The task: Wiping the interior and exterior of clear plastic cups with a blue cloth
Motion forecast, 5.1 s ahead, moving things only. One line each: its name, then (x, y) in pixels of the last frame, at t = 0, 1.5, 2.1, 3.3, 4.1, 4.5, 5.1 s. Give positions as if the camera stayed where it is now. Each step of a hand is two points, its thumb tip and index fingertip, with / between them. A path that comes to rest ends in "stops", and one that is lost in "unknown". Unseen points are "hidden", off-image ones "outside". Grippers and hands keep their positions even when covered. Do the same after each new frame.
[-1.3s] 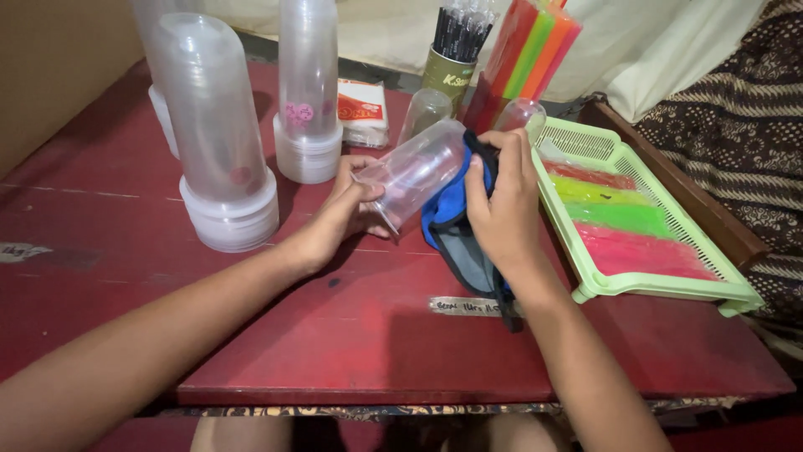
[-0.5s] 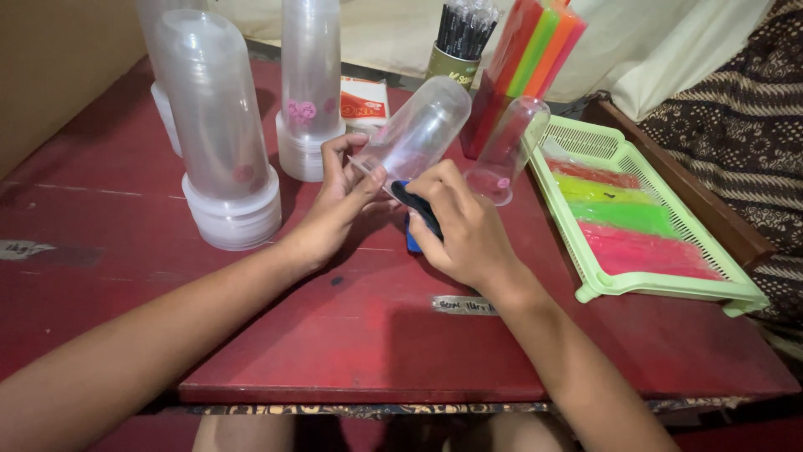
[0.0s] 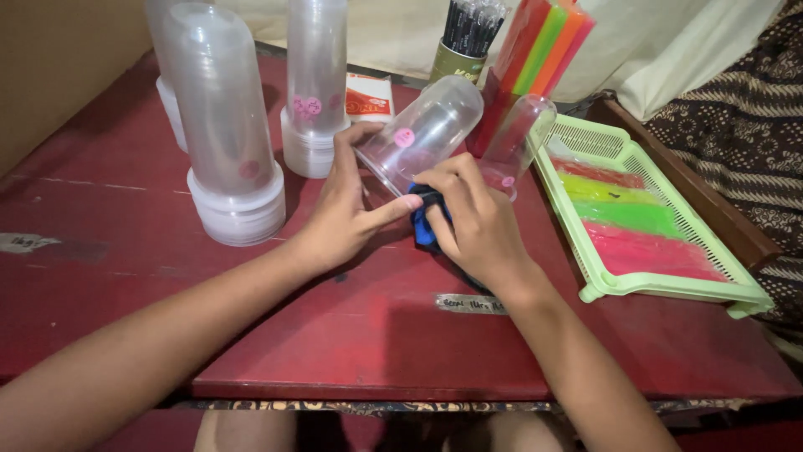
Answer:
clear plastic cup with pink sticker: (423, 136) (425, 159) (426, 160) (430, 173) (419, 154) (432, 181) (431, 161)
blue and gray cloth: (432, 221) (425, 218) (468, 221) (466, 229) (456, 228) (477, 230) (435, 229)
left hand: (424, 200)/(377, 127) (408, 223)/(401, 133) (414, 219)/(388, 133) (395, 224)/(422, 158) (414, 227)/(377, 143) (402, 243)/(406, 167) (399, 226)/(404, 139)
right hand: (427, 197)/(415, 177) (420, 199)/(418, 181) (490, 151)/(495, 139) (459, 172)/(462, 160) (465, 164)/(467, 149) (503, 146)/(496, 130) (404, 218)/(395, 193)

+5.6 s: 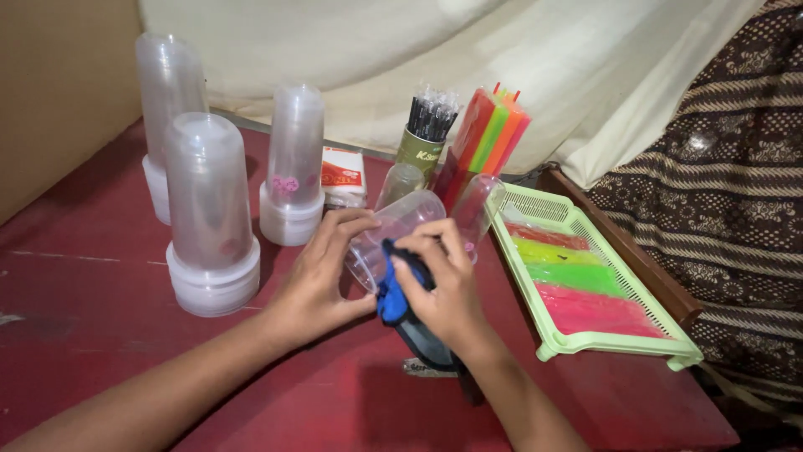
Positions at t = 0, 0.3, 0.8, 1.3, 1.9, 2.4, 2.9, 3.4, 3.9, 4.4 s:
clear plastic cup with pink sticker: (395, 236) (398, 246) (387, 240) (386, 222) (391, 243) (397, 239) (389, 242) (389, 241) (378, 213) (394, 243)
blue and gray cloth: (412, 305) (433, 304) (424, 300) (398, 292) (426, 300) (427, 294) (424, 297) (415, 310) (399, 307) (409, 312)
left hand: (377, 296)/(381, 225) (369, 300)/(388, 235) (366, 295)/(379, 225) (366, 288)/(354, 208) (362, 286)/(380, 227) (361, 279)/(370, 212) (387, 298)/(360, 220) (387, 295)/(360, 215) (369, 274)/(340, 207) (371, 299)/(377, 223)
right hand: (396, 257)/(396, 244) (454, 224)/(457, 215) (411, 251)/(411, 225) (392, 267)/(364, 239) (449, 235)/(434, 193) (451, 230)/(449, 192) (443, 233)/(439, 195) (410, 260)/(390, 222) (383, 280)/(358, 248) (396, 269)/(377, 233)

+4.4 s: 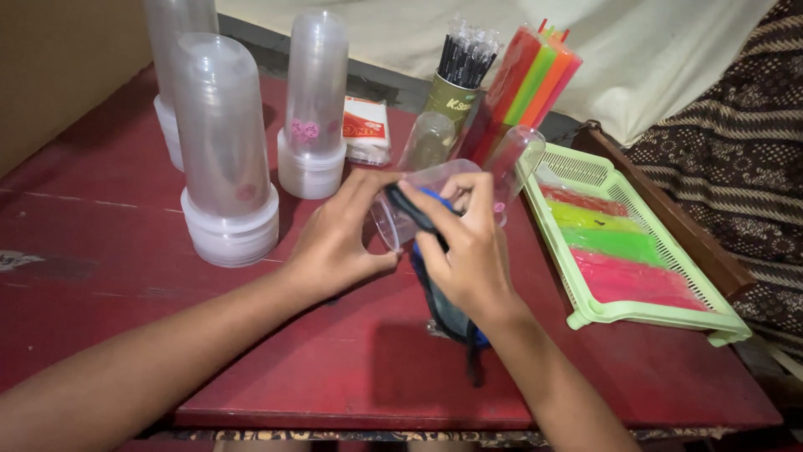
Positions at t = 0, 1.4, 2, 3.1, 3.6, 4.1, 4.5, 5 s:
clear plastic cup with pink sticker: (424, 198) (416, 195) (415, 199) (389, 199) (398, 206) (386, 198) (389, 196) (393, 194)
blue and gray cloth: (439, 274) (466, 263) (451, 286) (464, 264) stops
left hand: (397, 258)/(406, 176) (412, 255)/(385, 157) (402, 259)/(397, 173) (341, 181)/(374, 186) (345, 183)/(381, 194) (337, 178)/(371, 191) (337, 175)/(381, 194) (348, 176)/(377, 196)
right hand: (426, 227)/(407, 186) (481, 190)/(477, 149) (418, 234)/(401, 194) (466, 194)/(456, 180) (469, 193)/(467, 159) (467, 191)/(449, 166) (474, 188)/(456, 164) (466, 195)/(458, 170)

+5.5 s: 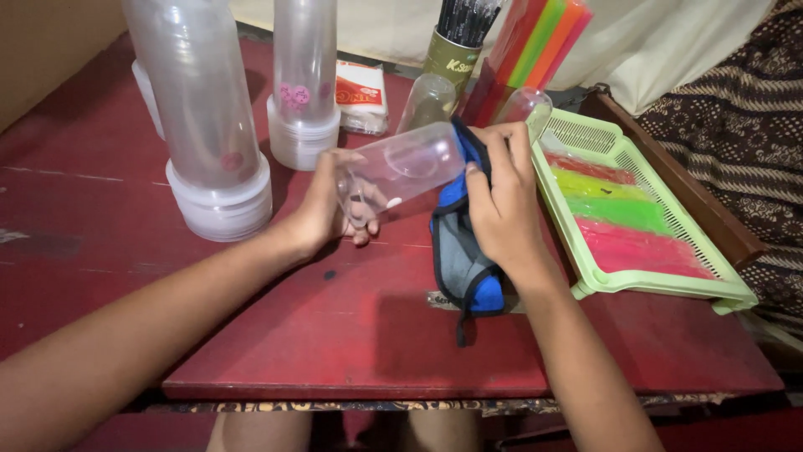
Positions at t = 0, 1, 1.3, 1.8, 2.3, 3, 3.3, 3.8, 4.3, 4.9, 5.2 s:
clear plastic cup with pink sticker: (399, 171) (398, 180) (386, 186) (389, 177) (392, 187) (376, 172) (381, 184) (385, 184) (387, 180) (384, 181) (383, 193)
blue and gray cloth: (462, 231) (460, 236) (454, 241) (464, 227) (455, 245) (443, 229) (450, 203) (430, 219) (437, 203) (429, 186) (411, 201)
left hand: (348, 153)/(374, 168) (389, 222)/(411, 165) (391, 221)/(403, 135) (400, 219)/(396, 117) (418, 229)/(424, 143) (404, 195)/(382, 125) (410, 216)/(403, 137) (410, 222)/(407, 143) (414, 215)/(406, 131) (413, 215)/(404, 134) (415, 223)/(411, 143)
right hand: (474, 162)/(462, 136) (448, 176)/(431, 139) (437, 178)/(416, 146) (495, 159)/(484, 139) (444, 174)/(456, 163) (432, 241)/(458, 135) (479, 188)/(487, 144) (449, 204)/(421, 192) (459, 198)/(489, 109) (457, 186)/(452, 160) (441, 213)/(414, 207)

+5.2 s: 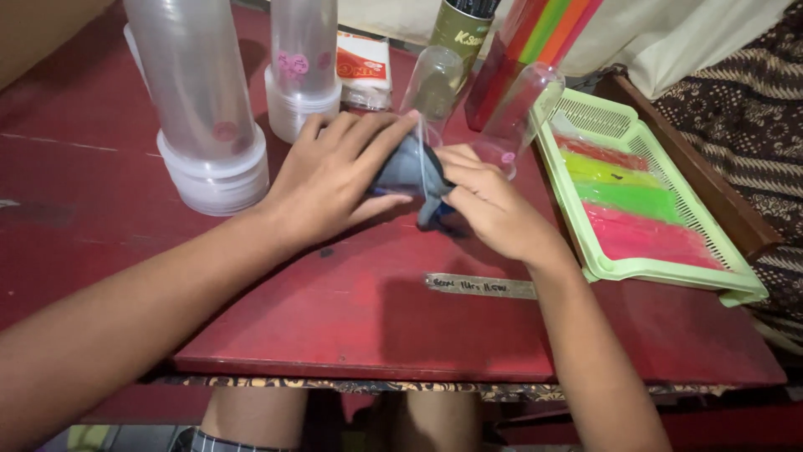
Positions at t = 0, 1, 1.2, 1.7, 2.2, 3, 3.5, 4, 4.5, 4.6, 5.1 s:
clear plastic cup with pink sticker: (383, 167) (379, 180) (383, 197) (390, 194) (400, 200) (428, 144) (425, 165) (440, 175) (445, 163) (439, 154) (429, 180)
blue and gray cloth: (412, 176) (399, 173) (396, 192) (403, 189) (411, 205) (420, 145) (415, 159) (425, 172) (436, 159) (427, 150) (420, 178)
left hand: (415, 199)/(412, 113) (408, 170)/(388, 161) (404, 167)/(400, 189) (419, 213)/(413, 171) (422, 227)/(433, 165) (394, 149)/(366, 75) (386, 156)/(386, 107) (402, 195)/(410, 135) (404, 182)/(418, 111) (388, 150)/(392, 77) (390, 151)/(398, 122)
right hand: (442, 189)/(414, 182) (441, 178)/(436, 133) (448, 171)/(430, 140) (440, 197)/(430, 175) (413, 202)/(421, 209) (463, 155)/(458, 132) (431, 179)/(444, 189) (443, 183)/(441, 171) (470, 173)/(444, 145) (467, 162)/(458, 136) (440, 193)/(446, 180)

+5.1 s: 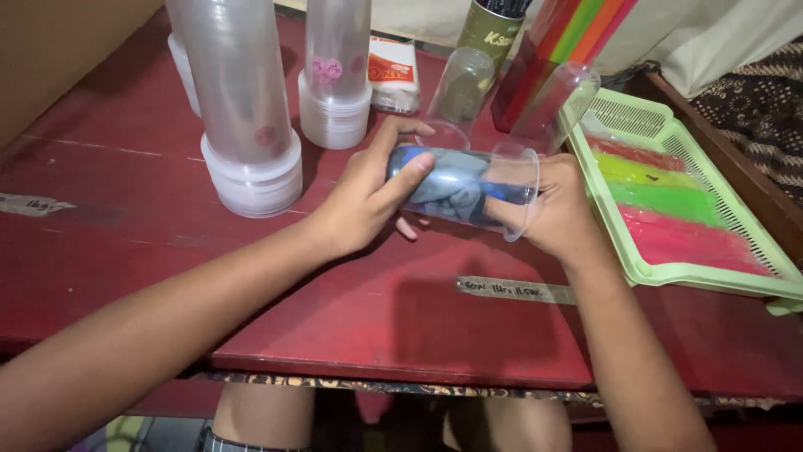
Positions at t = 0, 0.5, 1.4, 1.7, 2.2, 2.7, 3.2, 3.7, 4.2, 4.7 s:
clear plastic cup with pink sticker: (464, 188) (485, 192) (442, 198) (453, 198) (471, 182) (443, 202) (454, 191) (431, 158) (433, 168) (424, 153)
blue and gray cloth: (452, 186) (463, 191) (430, 194) (441, 196) (457, 181) (430, 200) (453, 191) (495, 164) (493, 202) (513, 209)
left hand: (427, 160)/(432, 131) (456, 236)/(478, 174) (444, 213)/(445, 150) (445, 236)/(454, 156) (457, 224)/(474, 141) (450, 240)/(450, 174) (430, 202)/(466, 151) (424, 199)/(428, 106) (421, 204)/(424, 129) (415, 193)/(412, 119)
right hand: (472, 200)/(479, 187) (488, 198)/(481, 195) (450, 215)/(451, 188) (456, 206)/(456, 178) (483, 177)/(490, 166) (449, 211)/(437, 191) (468, 185)/(449, 173) (553, 156)/(545, 138) (513, 160)/(509, 115) (499, 207)/(488, 137)

